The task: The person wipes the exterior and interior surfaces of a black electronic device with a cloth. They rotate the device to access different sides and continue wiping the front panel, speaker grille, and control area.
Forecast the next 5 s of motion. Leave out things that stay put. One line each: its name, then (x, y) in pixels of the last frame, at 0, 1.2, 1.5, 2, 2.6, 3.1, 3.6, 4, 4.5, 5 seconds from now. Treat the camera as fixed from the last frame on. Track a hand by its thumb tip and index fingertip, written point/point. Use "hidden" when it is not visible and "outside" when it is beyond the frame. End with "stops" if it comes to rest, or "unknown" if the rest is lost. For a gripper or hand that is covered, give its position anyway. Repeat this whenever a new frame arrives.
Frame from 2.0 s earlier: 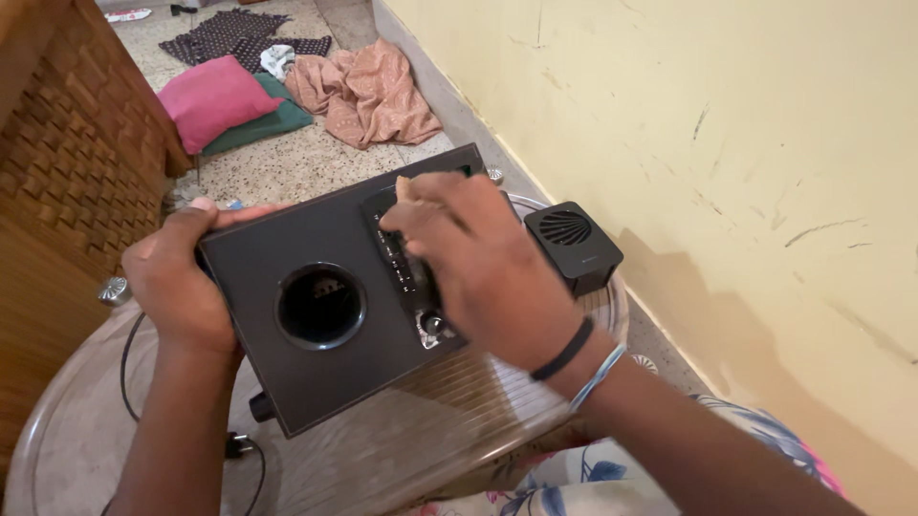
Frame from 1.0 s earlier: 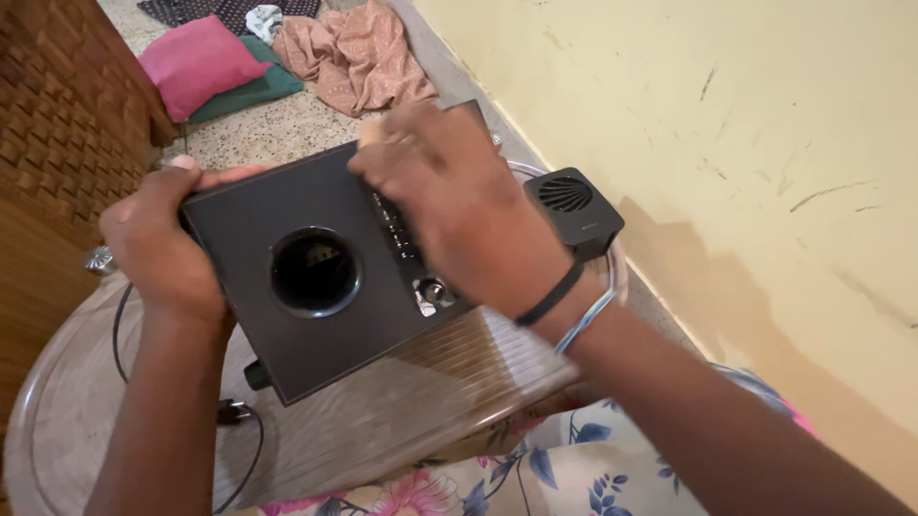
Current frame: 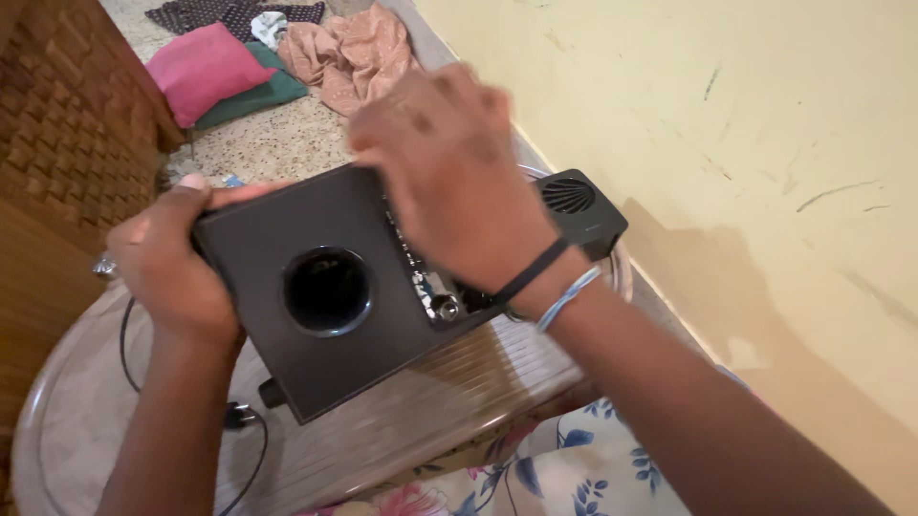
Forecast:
large black speaker unit: (383, 261) (392, 262) (397, 261) (396, 252) (400, 252) (396, 253) (393, 262) (394, 256) stops
small tan cloth: hidden hidden (327, 211) (319, 180) (399, 194) hidden hidden hidden hidden (481, 137)
left hand: (189, 179)/(243, 197) (205, 180)/(256, 203) (209, 179)/(257, 196) (205, 174)/(263, 189) (210, 182)/(271, 193) (204, 177)/(266, 190) (200, 181)/(263, 197) (203, 177)/(266, 192) (200, 179)/(260, 193) (197, 174)/(243, 201)
right hand: (390, 163)/(370, 143) (374, 185)/(364, 175) (341, 212)/(333, 198) (323, 177)/(312, 170) (387, 125)/(380, 122) (375, 177)/(373, 158) (381, 172)/(378, 173) (401, 168)/(386, 158) (377, 165)/(377, 154) (454, 127)/(453, 116)

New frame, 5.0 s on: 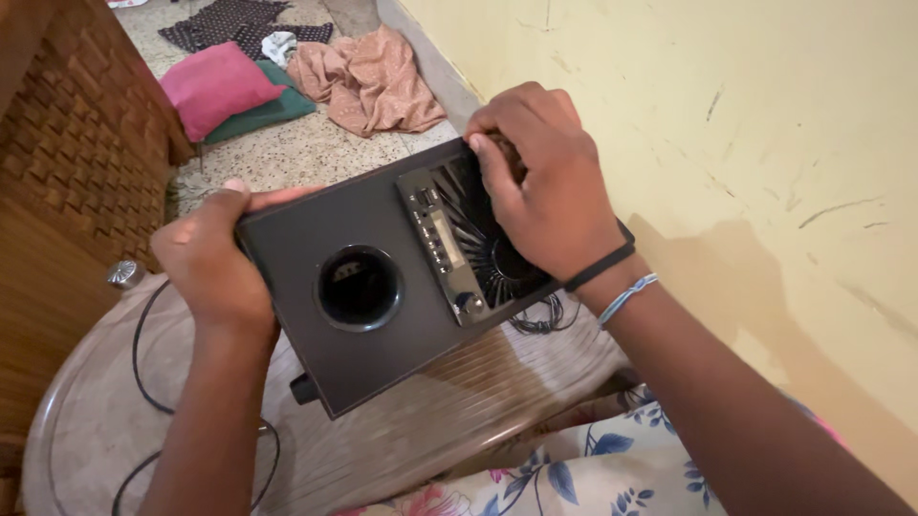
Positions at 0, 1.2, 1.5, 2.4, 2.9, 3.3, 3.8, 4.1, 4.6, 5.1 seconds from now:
large black speaker unit: (412, 259) (407, 260) (402, 259) (397, 255) (396, 253) (400, 250) (402, 250) (402, 247) stops
small tan cloth: (505, 152) (542, 188) (579, 244) (575, 236) (553, 188) (564, 202) (554, 161) (528, 123) (578, 243) (526, 148)
left hand: (236, 184)/(276, 209) (231, 184)/(286, 199) (227, 181)/(272, 197) (221, 178)/(259, 189) (217, 175)/(263, 184) (224, 180)/(258, 191) (222, 180)/(265, 192) (222, 179)/(258, 188) (224, 179)/(248, 192) (223, 177)/(260, 183)
right hand: (480, 142)/(480, 133) (506, 127)/(518, 132) (542, 201)/(542, 197) (546, 188)/(531, 182) (528, 160)/(531, 136) (532, 177)/(536, 159) (525, 137)/(547, 119) (497, 115)/(500, 89) (561, 222)/(540, 202) (505, 141)/(507, 99)

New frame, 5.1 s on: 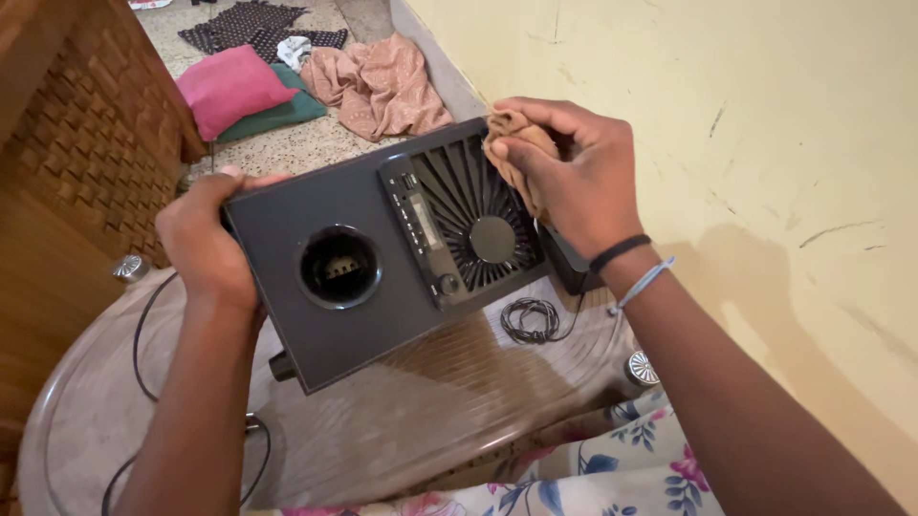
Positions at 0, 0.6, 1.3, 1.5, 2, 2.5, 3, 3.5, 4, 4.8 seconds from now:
large black speaker unit: (393, 244) (388, 236) (395, 225) (397, 230) (391, 234) (389, 233) (390, 237) (405, 244) (411, 248) (415, 246)
small tan cloth: (519, 155) (574, 284) (549, 235) (488, 265) (528, 239) (475, 284) (501, 288) (401, 283) (379, 227) (431, 264)
left hand: (225, 174)/(261, 180) (216, 169)/(243, 184) (217, 175)/(246, 185) (220, 177)/(247, 183) (215, 175)/(240, 188) (212, 167)/(241, 180) (211, 177)/(247, 184) (226, 182)/(260, 191) (235, 186)/(271, 192) (239, 179)/(269, 200)
right hand: (499, 147)/(502, 106) (538, 268)/(547, 253) (535, 230)/(535, 218) (490, 267)/(487, 251) (520, 239)/(520, 227) (474, 279)/(469, 256) (483, 243)/(472, 225) (315, 407)/(305, 307) (395, 278)/(371, 204) (431, 307)/(402, 239)

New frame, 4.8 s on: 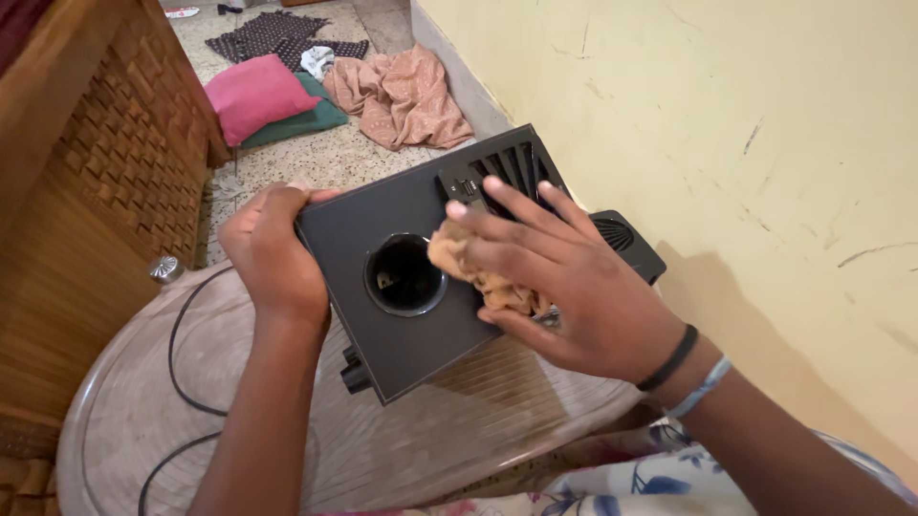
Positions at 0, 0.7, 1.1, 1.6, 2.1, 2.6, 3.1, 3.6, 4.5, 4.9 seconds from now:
small tan cloth: (485, 272) (574, 243) (521, 294) (590, 309) (484, 322) (504, 322) (515, 310) (544, 296) (564, 196) (565, 172)
left hand: (293, 187)/(320, 207) (313, 193)/(338, 217) (307, 194)/(327, 222) (308, 195)/(332, 224) (302, 192)/(325, 219) (299, 192)/(330, 208) (300, 188)/(329, 208) (309, 193)/(333, 217) (300, 187)/(319, 209) (303, 186)/(313, 216)
right hand: (483, 315)/(457, 248) (570, 245)/(567, 215) (498, 316)/(510, 283) (527, 340)/(556, 330) (533, 342)/(511, 345) (503, 349)/(491, 322) (493, 332)/(490, 285) (518, 323)/(516, 289) (565, 197)/(543, 168) (558, 168)/(558, 138)

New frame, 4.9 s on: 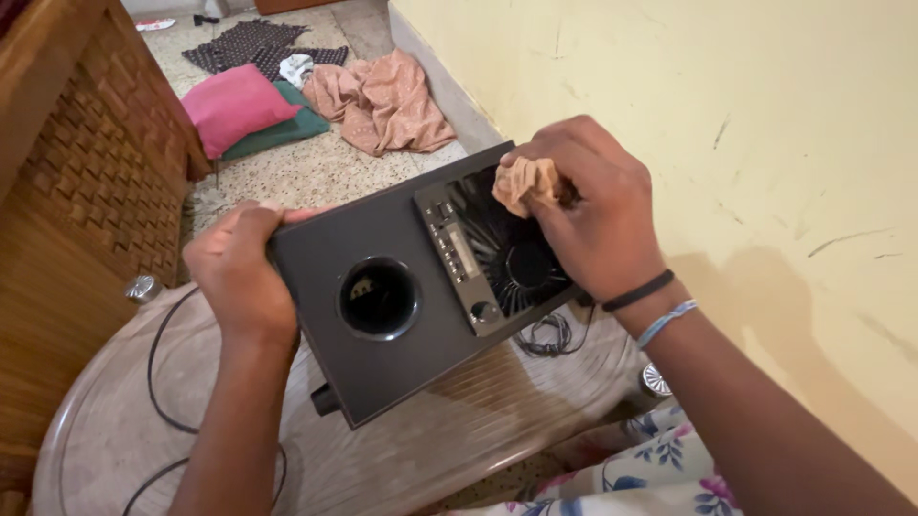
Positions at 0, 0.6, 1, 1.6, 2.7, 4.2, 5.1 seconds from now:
small tan cloth: (526, 183) (453, 221) (524, 157) (438, 233) (446, 223) (519, 184) (510, 190)
right hand: (520, 180)/(517, 151) (477, 219)/(455, 200) (514, 144)/(509, 132) (474, 240)/(439, 215) (467, 209)/(435, 181) (545, 180)/(502, 131) (530, 195)/(511, 151)

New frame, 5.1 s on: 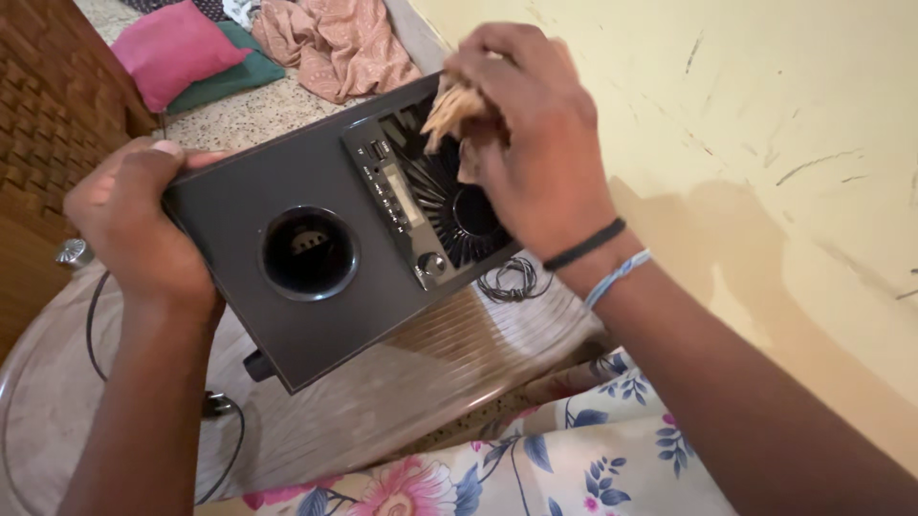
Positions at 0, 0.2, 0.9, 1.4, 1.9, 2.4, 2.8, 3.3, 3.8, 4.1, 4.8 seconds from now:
large black speaker unit: (366, 225) (364, 224) (371, 235) (378, 244) (370, 232) (372, 234) (362, 217) (366, 232) (372, 229) (383, 242) (382, 241)
small tan cloth: (459, 115) (429, 172) (494, 96) (515, 98) (579, 241) (513, 112) (461, 201) (324, 308) (305, 302) (277, 308) (289, 286)
left hand: (158, 148)/(198, 174) (159, 160)/(196, 164) (174, 163)/(203, 184) (189, 164)/(218, 188) (175, 158)/(200, 182) (177, 161)/(210, 174) (159, 146)/(198, 160) (168, 161)/(194, 179) (167, 159)/(206, 173) (185, 164)/(196, 208) (187, 161)/(206, 210)
right hand: (483, 121)/(456, 64) (463, 167)/(426, 132) (497, 101)/(467, 64) (496, 94)/(488, 72) (566, 250)/(557, 242) (506, 120)/(497, 112) (508, 230)/(487, 184) (358, 300)/(322, 261) (356, 291)/(298, 241) (312, 280)/(304, 274) (329, 339)/(340, 301)

